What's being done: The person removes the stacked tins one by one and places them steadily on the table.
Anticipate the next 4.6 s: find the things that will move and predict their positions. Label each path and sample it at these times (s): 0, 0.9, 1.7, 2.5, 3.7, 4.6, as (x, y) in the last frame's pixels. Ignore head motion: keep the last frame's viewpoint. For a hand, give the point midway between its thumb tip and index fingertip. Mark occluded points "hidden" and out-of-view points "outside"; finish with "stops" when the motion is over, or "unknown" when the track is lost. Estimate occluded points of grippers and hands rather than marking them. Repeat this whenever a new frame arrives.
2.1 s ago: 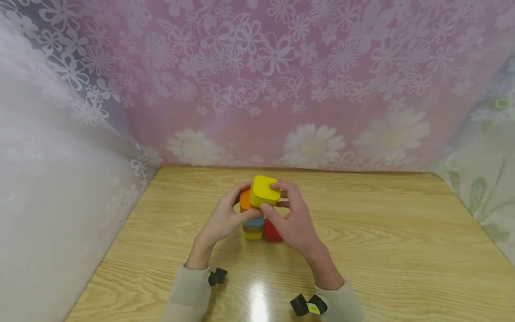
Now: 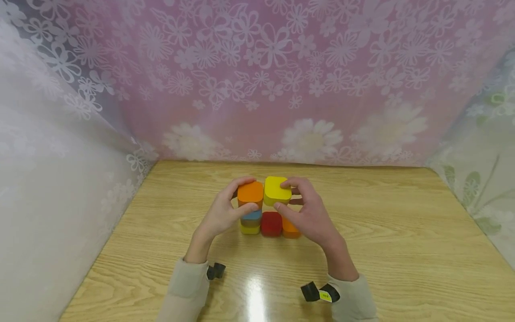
yellow square tin: (278, 191) (280, 196) (299, 202) (317, 208) (316, 220) (313, 221)
right hand: (284, 197) (286, 201) (305, 207) (319, 208) (320, 221) (317, 224)

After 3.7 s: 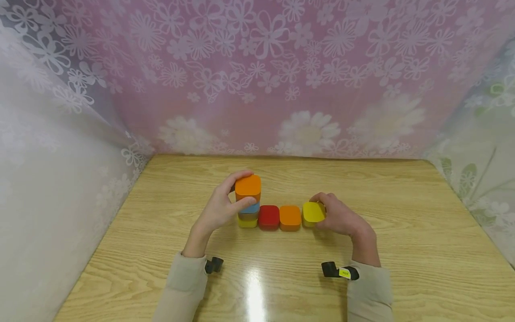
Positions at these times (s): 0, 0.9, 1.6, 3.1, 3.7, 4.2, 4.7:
right hand: (317, 215) (314, 218) (314, 217) (288, 192) (262, 191) (252, 196) (251, 197)

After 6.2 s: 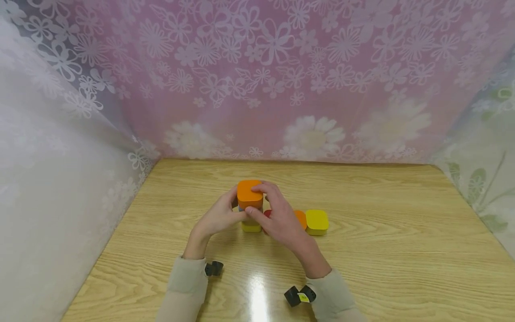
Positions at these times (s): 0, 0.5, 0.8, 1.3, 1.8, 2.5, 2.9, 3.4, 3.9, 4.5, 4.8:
orange square tin: (250, 194) (253, 192) (256, 192) (261, 192) (262, 193) (266, 193) (268, 193) (272, 194) (275, 194) (288, 190) (294, 189)
right hand: (255, 200) (258, 197) (261, 197) (265, 198) (267, 198) (271, 198) (274, 199) (277, 200) (281, 200) (293, 196) (300, 194)

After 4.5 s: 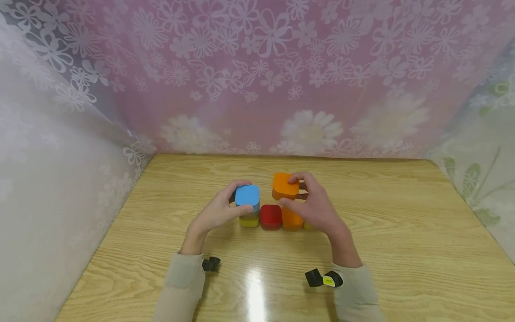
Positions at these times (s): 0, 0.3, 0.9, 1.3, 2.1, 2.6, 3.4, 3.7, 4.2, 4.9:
orange square tin: (286, 186) (293, 184) (306, 185) (318, 187) (338, 195) (342, 203) (338, 212) (338, 213) (337, 215) (335, 216)
right hand: (290, 191) (297, 190) (309, 189) (318, 187) (336, 196) (340, 204) (338, 213) (337, 214) (335, 215) (333, 217)

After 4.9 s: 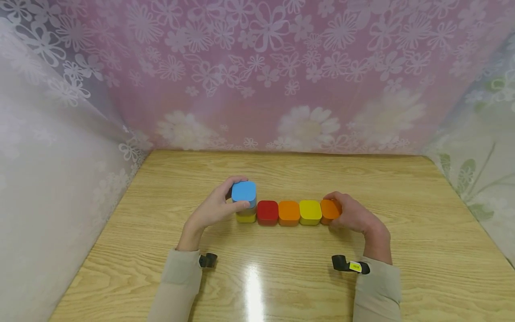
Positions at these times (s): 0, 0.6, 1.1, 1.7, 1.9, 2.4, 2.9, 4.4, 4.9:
right hand: (330, 213) (330, 210) (327, 205) (318, 202) (313, 200) (299, 196) (280, 192) (252, 195) (252, 198)

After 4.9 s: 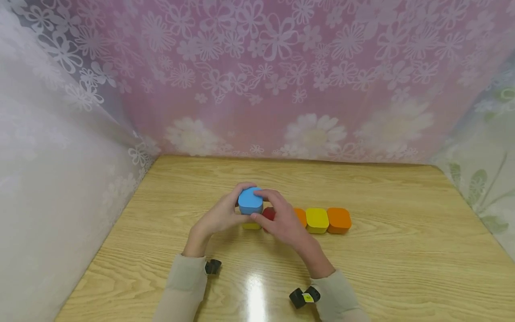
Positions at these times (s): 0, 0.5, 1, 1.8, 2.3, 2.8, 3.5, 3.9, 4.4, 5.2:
blue square tin: (250, 201) (250, 201) (252, 201) (256, 201) (261, 201) (269, 199) (282, 197) (297, 196) (317, 196) (369, 203)
right hand: (258, 204) (257, 203) (258, 203) (263, 200) (267, 200) (275, 198) (289, 196) (303, 196) (322, 194) (374, 202)

